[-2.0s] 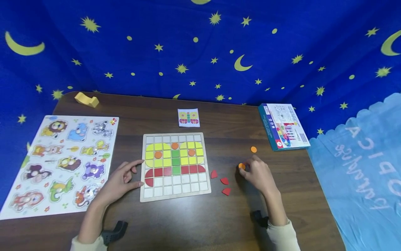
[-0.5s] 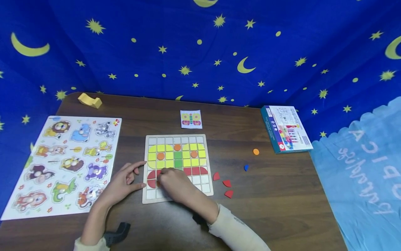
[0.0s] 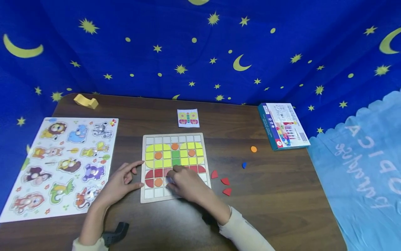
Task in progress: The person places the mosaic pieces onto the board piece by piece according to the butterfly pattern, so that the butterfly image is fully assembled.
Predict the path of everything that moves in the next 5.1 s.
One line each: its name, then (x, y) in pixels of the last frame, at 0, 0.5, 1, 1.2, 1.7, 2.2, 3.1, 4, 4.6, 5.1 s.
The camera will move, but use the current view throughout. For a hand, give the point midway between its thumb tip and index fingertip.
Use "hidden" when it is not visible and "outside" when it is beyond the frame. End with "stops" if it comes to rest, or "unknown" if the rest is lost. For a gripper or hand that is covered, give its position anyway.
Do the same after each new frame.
red quarter-circle mosaic piece: (226, 181) (225, 181) (225, 180) (222, 179) (221, 178) (213, 178) (166, 181) stops
right hand: (166, 182) (212, 178) (227, 182) (224, 181) (217, 180) (209, 180) (163, 182) (165, 181) (207, 168) (242, 169)

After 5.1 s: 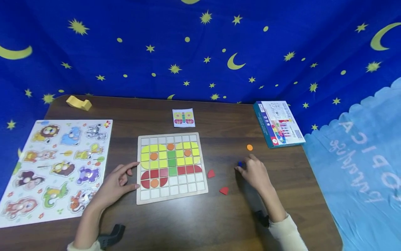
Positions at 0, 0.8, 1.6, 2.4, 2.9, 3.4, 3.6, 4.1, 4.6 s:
blue semicircle mosaic piece: (240, 164) (240, 161) (210, 170) (173, 179) stops
right hand: (238, 168) (241, 167) (208, 173) (172, 181) (170, 179) (172, 177) (175, 178) (197, 175) (218, 179)

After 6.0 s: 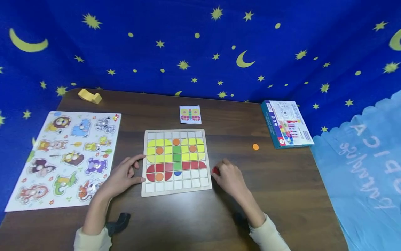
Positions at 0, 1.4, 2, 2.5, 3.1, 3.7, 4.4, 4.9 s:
red quarter-circle mosaic piece: (216, 170) (206, 169) (189, 173) stops
right hand: (213, 173) (203, 173) (187, 176) (185, 175) (184, 175) (220, 175) (249, 156) (255, 150)

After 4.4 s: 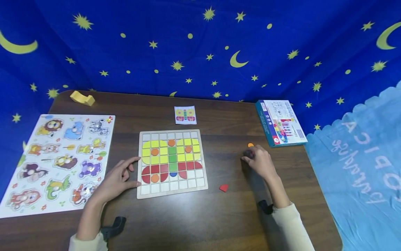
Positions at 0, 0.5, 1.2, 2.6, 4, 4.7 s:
orange round mosaic piece: (251, 145) (251, 146) (247, 147) (190, 174) stops
right hand: (244, 156) (250, 149) (247, 149) (189, 174) (224, 189) (220, 184)

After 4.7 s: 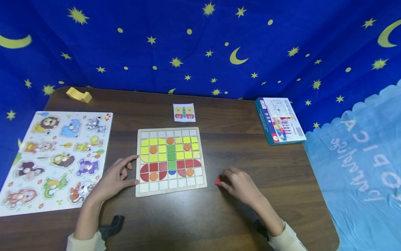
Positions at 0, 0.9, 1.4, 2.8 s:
red quarter-circle mosaic piece: (218, 182) (220, 181) (210, 177) (198, 171)
right hand: (219, 182) (216, 184) (207, 179) (193, 173)

